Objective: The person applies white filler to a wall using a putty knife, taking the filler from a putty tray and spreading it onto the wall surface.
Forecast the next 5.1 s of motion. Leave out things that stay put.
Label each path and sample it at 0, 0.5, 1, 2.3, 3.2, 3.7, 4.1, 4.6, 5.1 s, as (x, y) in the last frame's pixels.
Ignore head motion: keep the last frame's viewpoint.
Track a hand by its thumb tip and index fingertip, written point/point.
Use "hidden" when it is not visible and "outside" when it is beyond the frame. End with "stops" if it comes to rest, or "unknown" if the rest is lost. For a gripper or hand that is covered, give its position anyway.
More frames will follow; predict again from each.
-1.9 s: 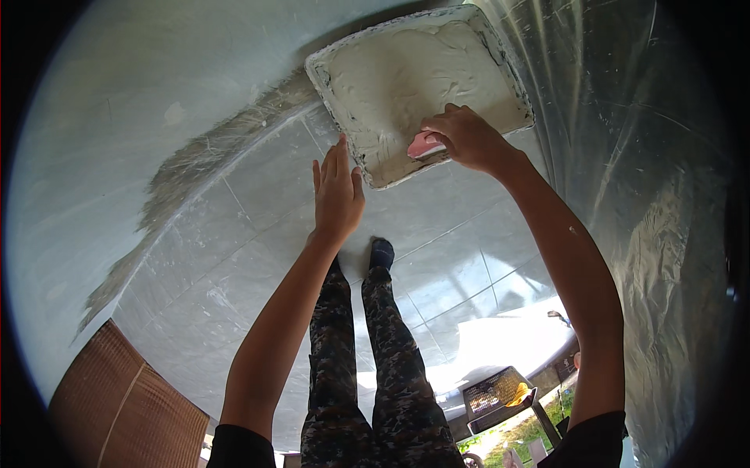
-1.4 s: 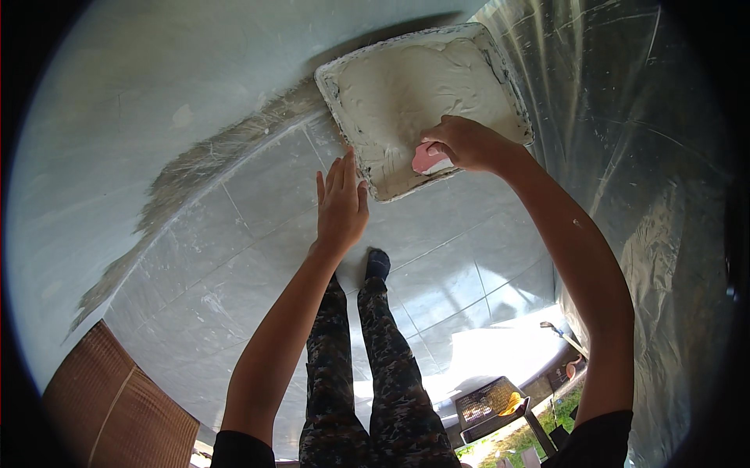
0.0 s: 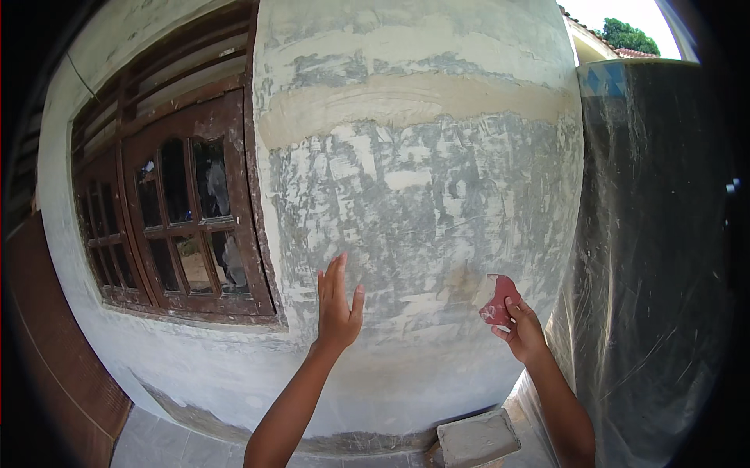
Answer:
red plastic putty knife: (497, 301) (367, 187) (289, 145) (283, 175) (294, 143) (300, 153) (322, 145) (312, 150) (292, 146)
right hand: (506, 300)/(501, 296) (377, 190)/(378, 182) (301, 153)/(302, 143) (294, 196)/(285, 179) (291, 140)/(307, 144) (299, 147)/(315, 146) (314, 142)/(328, 143) (313, 144)/(328, 142) (298, 136)/(313, 136)

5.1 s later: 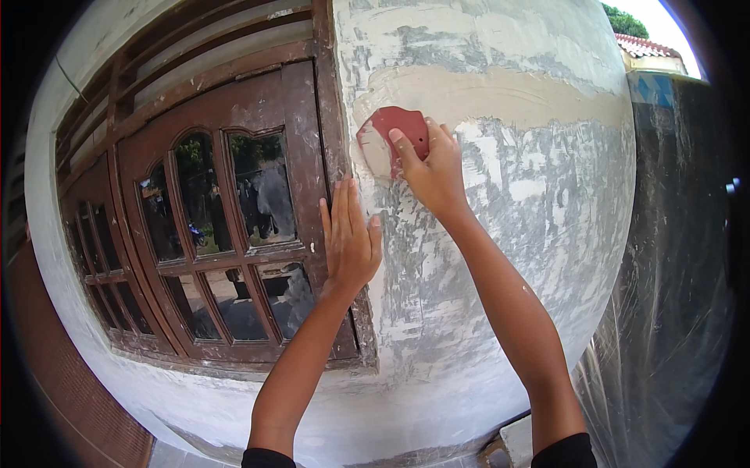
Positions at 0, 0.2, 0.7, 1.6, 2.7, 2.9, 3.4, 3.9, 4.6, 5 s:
red plastic putty knife: (391, 140) (430, 113) (388, 118) (404, 111) (438, 136) (443, 139) (443, 135) (435, 137) (427, 165) (465, 133)
right hand: (405, 127)/(418, 129) (422, 108)/(432, 113) (389, 110)/(405, 112) (399, 111)/(414, 112) (440, 130)/(448, 132) (448, 132)/(456, 137) (447, 131)/(450, 134) (433, 129)/(443, 132) (448, 147)/(452, 152) (455, 129)/(460, 135)

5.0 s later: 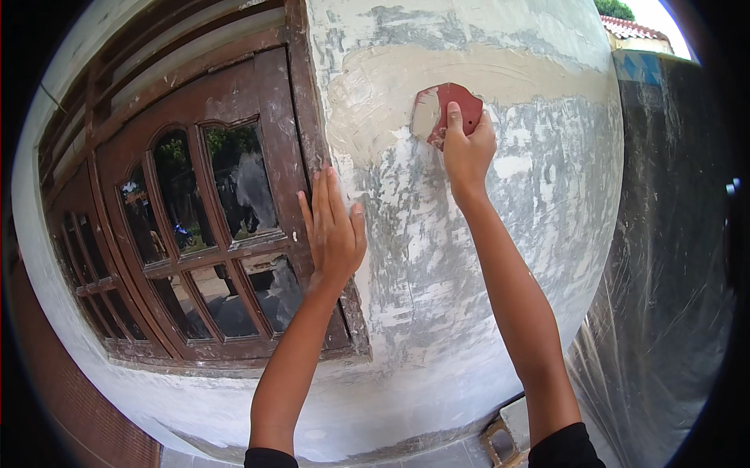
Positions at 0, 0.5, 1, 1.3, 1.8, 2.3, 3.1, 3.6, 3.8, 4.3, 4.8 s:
red plastic putty knife: (445, 113) (409, 115) (361, 135) (367, 126) (390, 75) (406, 61) (402, 108) (446, 95) (451, 100) (420, 110) (396, 114)
right hand: (435, 110)/(440, 115) (412, 109)/(421, 114) (377, 118)/(393, 119) (384, 106)/(397, 110) (397, 70)/(406, 80) (398, 56)/(412, 65) (413, 95)/(428, 99) (448, 92)/(451, 99) (445, 90)/(449, 101) (432, 100)/(441, 105) (415, 100)/(422, 105)

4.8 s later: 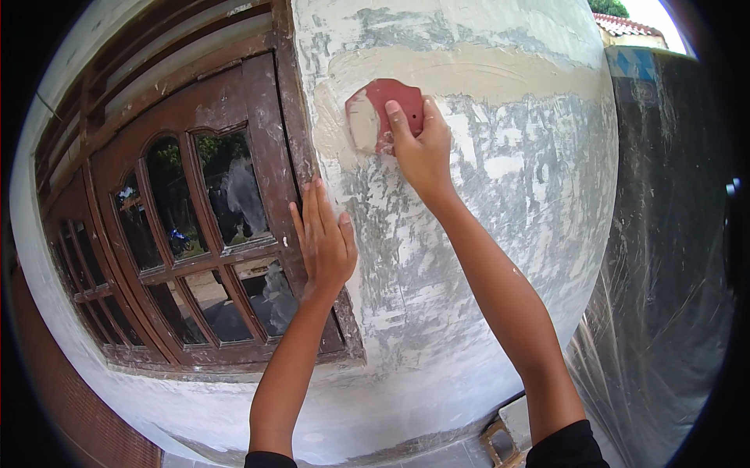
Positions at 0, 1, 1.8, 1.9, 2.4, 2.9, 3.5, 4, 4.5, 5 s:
red plastic putty knife: (383, 115) (428, 103) (434, 100) (426, 102) (408, 111) (447, 104) (501, 118) (555, 256) (573, 389) (543, 426)
right hand: (402, 99)/(409, 105) (421, 97)/(428, 107) (430, 93)/(435, 100) (430, 98)/(434, 101) (417, 105)/(429, 101) (449, 98)/(453, 98) (510, 112)/(507, 117) (567, 248)/(561, 248) (581, 379)/(577, 380) (547, 422)/(546, 422)

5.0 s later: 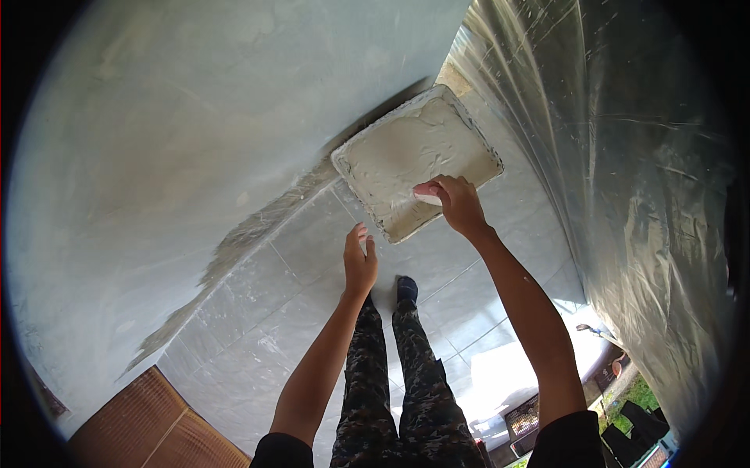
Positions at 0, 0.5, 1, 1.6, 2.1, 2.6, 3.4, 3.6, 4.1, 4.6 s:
red plastic putty knife: (429, 193) (424, 206) (422, 209) (446, 187) (429, 2) hidden hidden hidden hidden hidden
left hand: (368, 238)/(360, 223) (379, 232)/(366, 214) (381, 234)/(367, 214) (376, 233)/(359, 216) (152, 153)/(138, 118) unknown
right hand: (436, 187)/(434, 183) (433, 203)/(425, 199) (423, 205)/(415, 201) (436, 178)/(436, 174) outside unknown

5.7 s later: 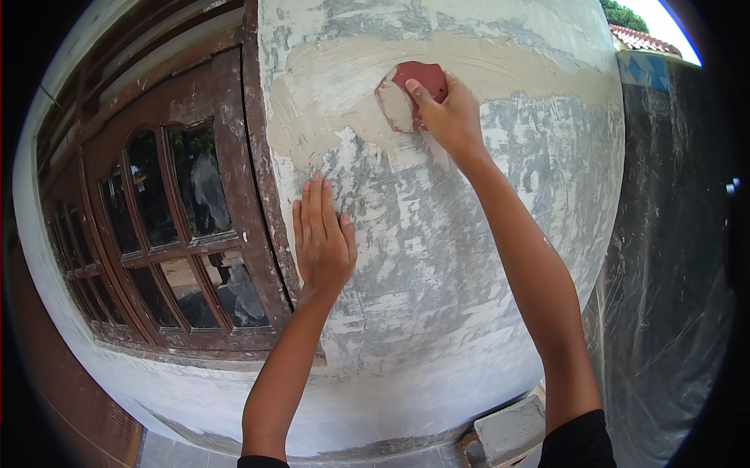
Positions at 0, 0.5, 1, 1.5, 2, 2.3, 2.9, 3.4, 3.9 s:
red plastic putty knife: (410, 96) (409, 113) (471, 93) (434, 102) (417, 120) (425, 119) (461, 105) (448, 105) (377, 110)
right hand: (411, 85)/(426, 89) (422, 90)/(434, 91) (459, 78)/(464, 85) (434, 91)/(446, 92) (429, 97)/(443, 96) (435, 100)/(446, 101) (456, 97)/(464, 100) (451, 96)/(460, 100) (393, 90)/(410, 92)

